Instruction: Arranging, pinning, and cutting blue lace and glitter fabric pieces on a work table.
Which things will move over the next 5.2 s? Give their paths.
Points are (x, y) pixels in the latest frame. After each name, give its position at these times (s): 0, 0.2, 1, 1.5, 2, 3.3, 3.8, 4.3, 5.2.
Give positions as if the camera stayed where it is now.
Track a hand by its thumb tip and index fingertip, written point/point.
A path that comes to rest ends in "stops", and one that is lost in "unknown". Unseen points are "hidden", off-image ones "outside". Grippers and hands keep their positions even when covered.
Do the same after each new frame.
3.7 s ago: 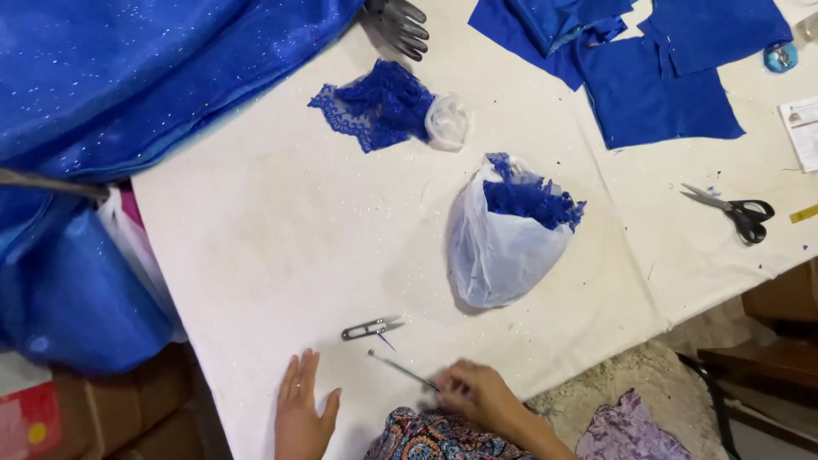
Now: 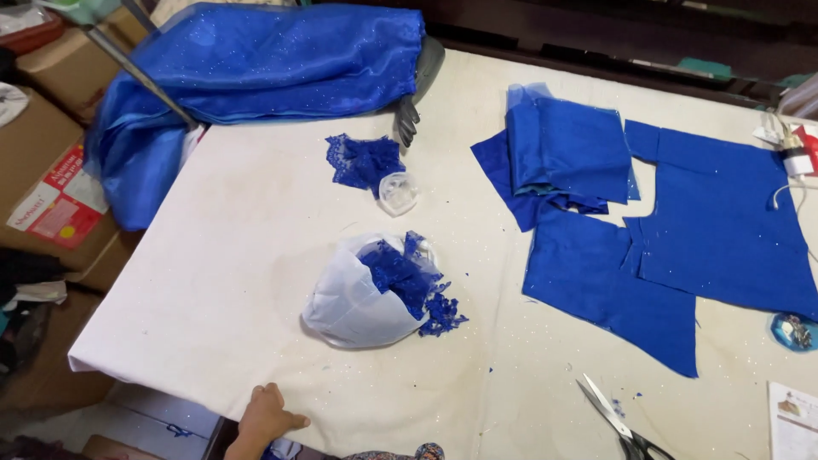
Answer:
white plastic bag of lace: (371, 291) (371, 291) (364, 287) (283, 264) (290, 275) hidden hidden (276, 262) (261, 251)
blue lace piece: (364, 161) (364, 161) (364, 161) (364, 161) (364, 161) (364, 161) (362, 159) (386, 204) (278, 278)
small blue lace scrap: (441, 314) (441, 314) (441, 314) (420, 304) stops
round clear plastic container: (397, 193) (397, 193) (397, 193) (397, 193) (397, 193) (420, 171) (430, 158) stops
left hand: (310, 420)/(280, 405) (309, 422)/(277, 402) (305, 313)/(310, 305) (267, 282)/(270, 262) (255, 290)/(264, 284) unknown

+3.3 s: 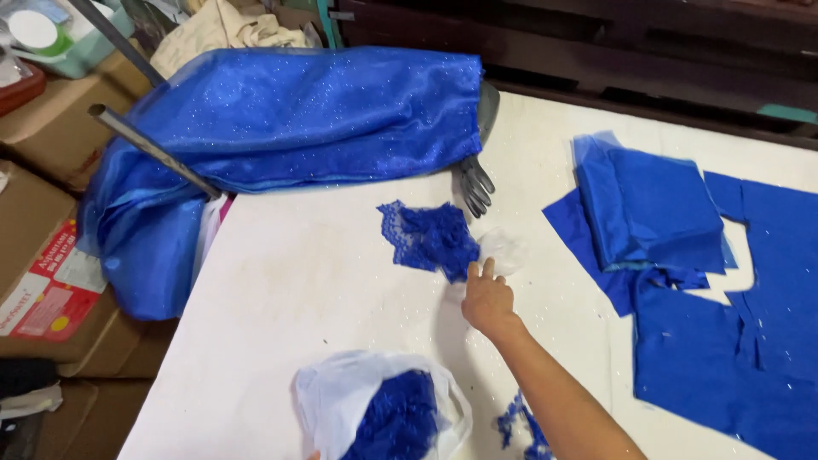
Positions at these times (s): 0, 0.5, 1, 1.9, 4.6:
white plastic bag of lace: hidden hidden (373, 417) (376, 420) (232, 288)
blue lace piece: (429, 239) (425, 237) (471, 302) (369, 431) hidden
round clear plastic container: (500, 253) (510, 236) (510, 236) (510, 236) (434, 326)
right hand: (466, 304)/(476, 267) (409, 248)/(423, 221) (482, 289)/(479, 280) (347, 451)/(334, 427) (469, 297)/(474, 291)

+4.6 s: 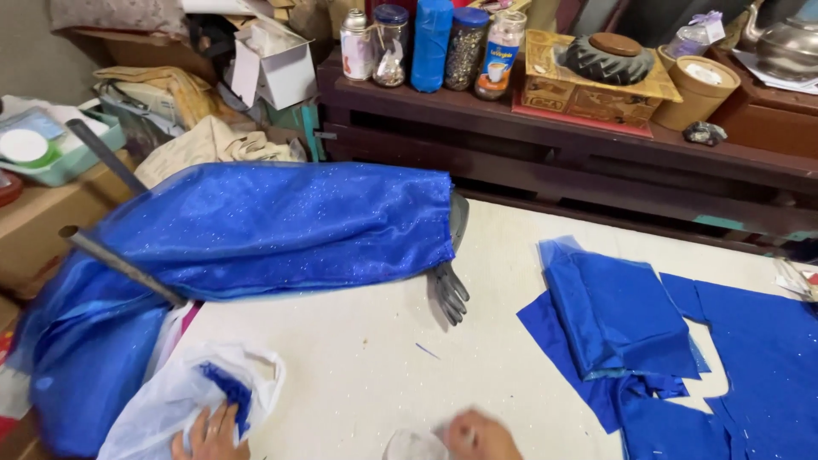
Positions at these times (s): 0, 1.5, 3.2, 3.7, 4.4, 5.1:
white plastic bag of lace: (192, 406) (176, 411) hidden hidden hidden outside
round clear plastic container: (415, 447) hidden outside hidden hidden hidden
gray mannequin arm: (451, 256) (432, 225) hidden hidden hidden (463, 285)
right hand: (452, 410)/(456, 402) (433, 340)/(434, 335) outside unknown

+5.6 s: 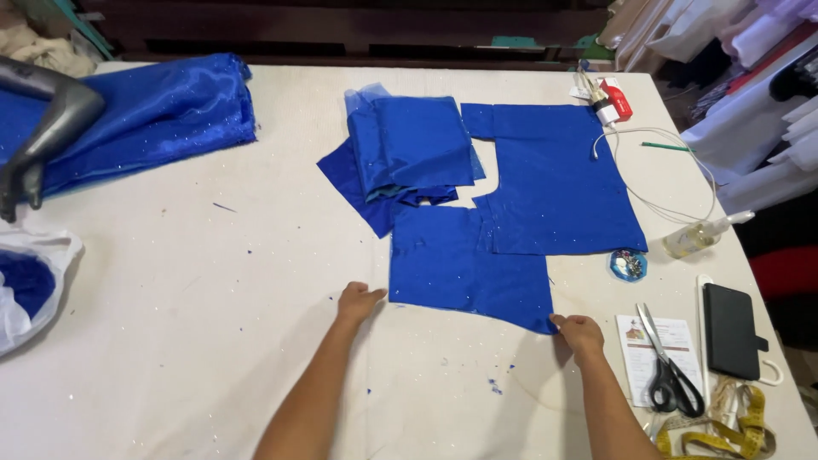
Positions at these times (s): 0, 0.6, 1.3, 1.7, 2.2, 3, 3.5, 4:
blue glitter fabric panel: (467, 266) (468, 268) (473, 272) (454, 375) (384, 379) (387, 353) stops
sheer blue organza panel: hidden hidden hidden hidden (385, 379) (388, 353) stops
left hand: (382, 293)/(364, 288) (407, 277)/(400, 284) (410, 262)/(394, 279) (349, 342)/(343, 365) (275, 329)/(313, 337) (288, 379)/(292, 375) (291, 400)/(293, 390) (280, 410)/(290, 384)
right hand: (554, 317)/(563, 323) (539, 312)/(547, 320) (560, 305)/(566, 287) (592, 399)/(571, 388) (484, 331)/(475, 325) (471, 385)/(483, 364) (473, 410)/(483, 385) (443, 430)/(444, 413)

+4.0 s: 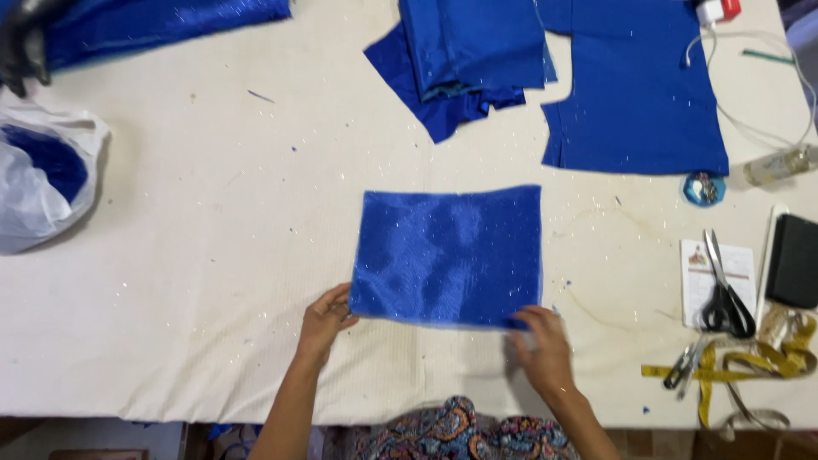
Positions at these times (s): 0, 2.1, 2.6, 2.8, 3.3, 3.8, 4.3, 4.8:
sheer blue organza panel: (447, 258) (449, 261) (449, 261) (449, 261) (449, 261) (448, 256) (453, 256) (466, 253)
right hand: (509, 334)/(508, 320) (677, 425)/(670, 435) (682, 429)/(681, 448) unknown

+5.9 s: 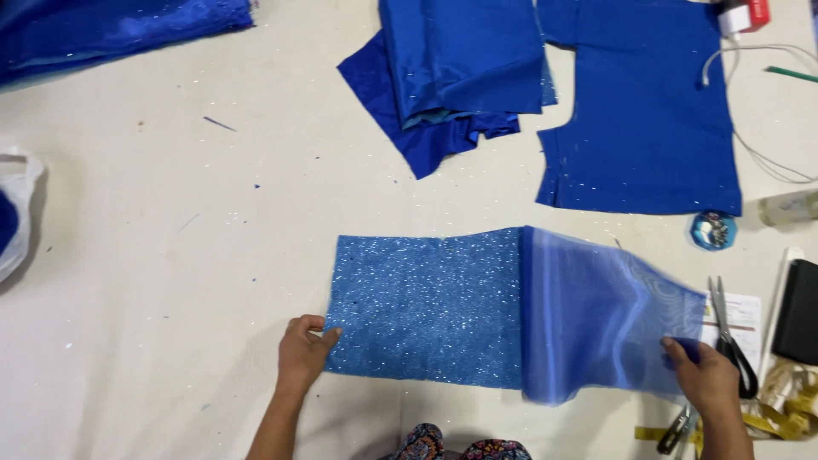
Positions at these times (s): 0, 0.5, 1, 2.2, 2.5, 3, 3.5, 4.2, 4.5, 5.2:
sewing pins: hidden hidden hidden hidden hidden (334, 302) (340, 300) (619, 249) (618, 241) (621, 249)
left hand: (338, 329)/(327, 327) (337, 304)/(331, 293) (346, 274)/(342, 269) (343, 249)/(341, 255) (344, 249)/(341, 253) (332, 308)/(330, 302) (339, 305)/(333, 296) (345, 318)/(321, 312) (345, 314)/(327, 309) (344, 317)/(340, 320)
right hand: (666, 340)/(673, 348) (726, 338)/(779, 347) (453, 252)/(456, 247) (346, 266)/(351, 267) (350, 265)/(355, 266) (354, 309)/(359, 309) (351, 307)/(358, 308) (617, 256)/(618, 256) (623, 243)/(631, 244) (370, 330)/(374, 318)

